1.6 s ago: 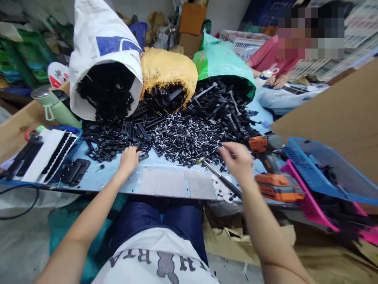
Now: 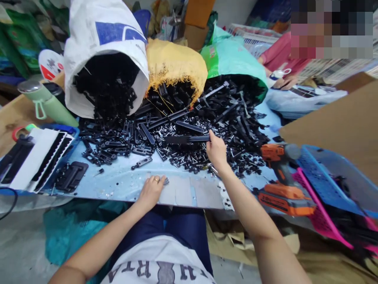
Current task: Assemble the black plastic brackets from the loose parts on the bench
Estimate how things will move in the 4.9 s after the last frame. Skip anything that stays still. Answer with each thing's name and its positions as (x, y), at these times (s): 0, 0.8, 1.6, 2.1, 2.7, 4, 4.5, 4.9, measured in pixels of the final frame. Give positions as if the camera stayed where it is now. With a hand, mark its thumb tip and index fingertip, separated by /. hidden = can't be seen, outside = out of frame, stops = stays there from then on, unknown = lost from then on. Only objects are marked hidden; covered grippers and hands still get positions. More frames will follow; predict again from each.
short black plastic hinge link: (165, 181) (170, 183) (154, 177) (168, 183) (172, 181) (164, 196) stops
long flat black plastic bracket bar: (188, 140) (170, 164) (184, 179) (182, 183) (181, 179) (170, 185) stops
left hand: (161, 185)/(165, 177) (167, 183)/(169, 176) (156, 179)/(157, 170) (172, 186)/(175, 175) (173, 184)/(176, 171) (161, 185)/(162, 181) (162, 183)/(156, 184) (160, 179)/(159, 183)
right hand: (209, 141)/(209, 130) (180, 182)/(181, 171) (181, 182)/(187, 171) (183, 182)/(178, 169) (181, 185)/(177, 167) (171, 191)/(170, 182) stops

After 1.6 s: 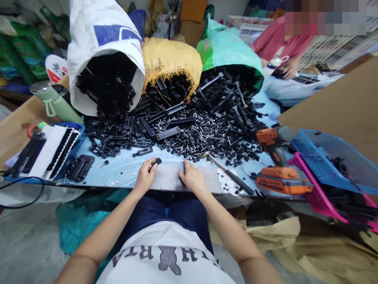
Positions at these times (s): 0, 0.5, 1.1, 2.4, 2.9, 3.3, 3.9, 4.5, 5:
short black plastic hinge link: (155, 163) (167, 167) (169, 162) (164, 181) (165, 182) (165, 180) (166, 182) (167, 176) (167, 170)
long flat black plastic bracket bar: (184, 166) (181, 167) (178, 162) (171, 172) (170, 173) (171, 172) (173, 172) (172, 162) (173, 166)
left hand: (156, 165)/(157, 158) (170, 169)/(173, 159) (171, 165)/(173, 154) (162, 171)/(162, 169) (163, 170)/(157, 171) (161, 166)/(160, 170) (163, 181)/(167, 177) (166, 166)/(157, 159) (169, 169)/(167, 164)
right hand: (181, 169)/(186, 159) (180, 165)/(175, 154) (178, 166)/(174, 151) (172, 177)/(170, 169) (171, 178)/(170, 170) (171, 177)/(171, 170) (165, 183)/(171, 186) (169, 179)/(168, 174) (174, 169)/(173, 159)

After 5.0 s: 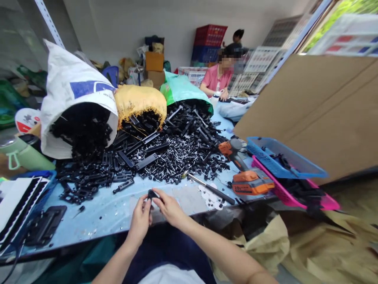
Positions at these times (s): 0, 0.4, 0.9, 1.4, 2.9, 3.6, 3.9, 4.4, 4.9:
short black plastic hinge link: (148, 201) (142, 219) (147, 206) (161, 201) (143, 189) (148, 187) (147, 187) hidden hidden
long flat black plastic bracket bar: (154, 195) (163, 219) (181, 185) (181, 185) (156, 189) (156, 189) (153, 189) (149, 194) (145, 202)
black plastic T-ended bracket arm: hidden hidden hidden hidden hidden hidden hidden (202, 132) (173, 191)
left hand: (148, 199)/(148, 194) (129, 218)/(134, 218) (148, 212)/(148, 214) (153, 210)/(152, 198) (146, 190)/(148, 180) (148, 190)/(150, 179) (146, 189)/(147, 179) (153, 199)/(162, 195) (160, 204)/(161, 197)
right hand: (154, 198)/(152, 188) (170, 222)/(161, 210) (151, 211)/(153, 206) (171, 198)/(171, 193) (156, 188)/(151, 177) (157, 192)/(154, 178) (152, 194)/(151, 178) (205, 140)/(206, 133) (181, 188)/(181, 183)

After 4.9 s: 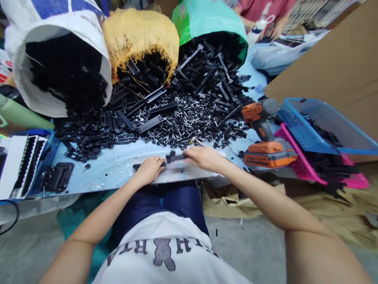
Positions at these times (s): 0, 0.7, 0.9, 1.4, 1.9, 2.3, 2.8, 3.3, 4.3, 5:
short black plastic hinge link: hidden hidden (146, 177) (146, 177) (143, 177) (144, 178) (141, 179) (143, 177) (153, 171) (159, 213)
long flat black plastic bracket bar: (148, 166) (146, 169) (153, 167) (153, 167) (151, 168) (150, 167) (149, 168) (151, 167) (158, 165) (168, 210)
black plastic T-ended bracket arm: (177, 157) (168, 171) (172, 171) (172, 171) (170, 171) (165, 171) (164, 173) (165, 170) (170, 169) (183, 214)
left hand: (163, 167)/(165, 161) (168, 179)/(162, 166) (162, 155)/(163, 149) (139, 160)/(140, 156) (135, 168)/(132, 169) (138, 167)/(137, 165) (133, 174)/(137, 166) (132, 174)/(138, 167) (157, 161)/(151, 165) (158, 197)/(152, 193)
right hand: (187, 155)/(188, 149) (174, 173)/(177, 168) (174, 159)/(177, 156) (175, 156)/(172, 154) (169, 165)/(168, 163) (166, 163)/(166, 165) (166, 171)/(163, 166) (168, 174)/(163, 165) (166, 175)/(177, 166) (184, 218)/(186, 198)

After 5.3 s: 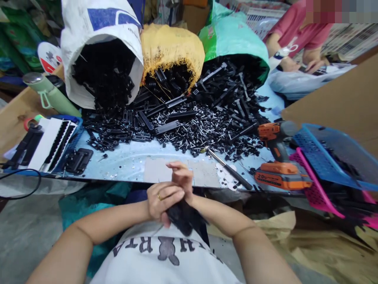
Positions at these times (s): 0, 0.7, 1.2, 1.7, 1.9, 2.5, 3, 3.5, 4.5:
long flat black plastic bracket bar: (180, 217) (177, 144) (173, 143) (170, 143) stops
long flat black plastic bracket bar: hidden hidden (168, 134) (162, 166) (164, 158) (171, 171) (177, 164) (177, 158) (174, 166)
short black plastic hinge link: hidden hidden hidden hidden (119, 121) (145, 137) (166, 157) (169, 158) hidden
left hand: (179, 180)/(181, 176) (180, 150)/(177, 141) (173, 144)/(169, 136) (125, 140)/(122, 137) (127, 129)/(125, 127) (147, 142)/(145, 134) (167, 159)/(168, 152) (169, 159)/(172, 149) (165, 167)/(169, 160)
right hand: (160, 180)/(160, 176) (164, 116)/(162, 109) (170, 139)/(172, 130) (164, 169)/(165, 157) (163, 160)/(166, 153) (173, 172)/(168, 166) (177, 156)/(172, 149) (176, 163)/(174, 149) (242, 130)/(264, 119)

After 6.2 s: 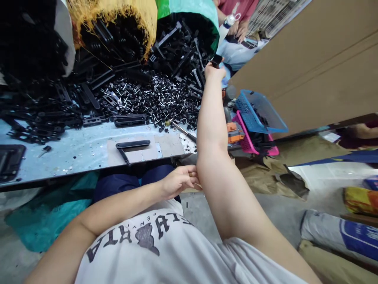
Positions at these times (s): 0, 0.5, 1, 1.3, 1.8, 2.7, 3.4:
left hand: (194, 183)/(204, 176) (145, 146)/(148, 141) (150, 155)/(146, 145) (158, 136)/(157, 129) (134, 129)/(135, 128) (122, 146)/(125, 141) (130, 157)/(127, 147)

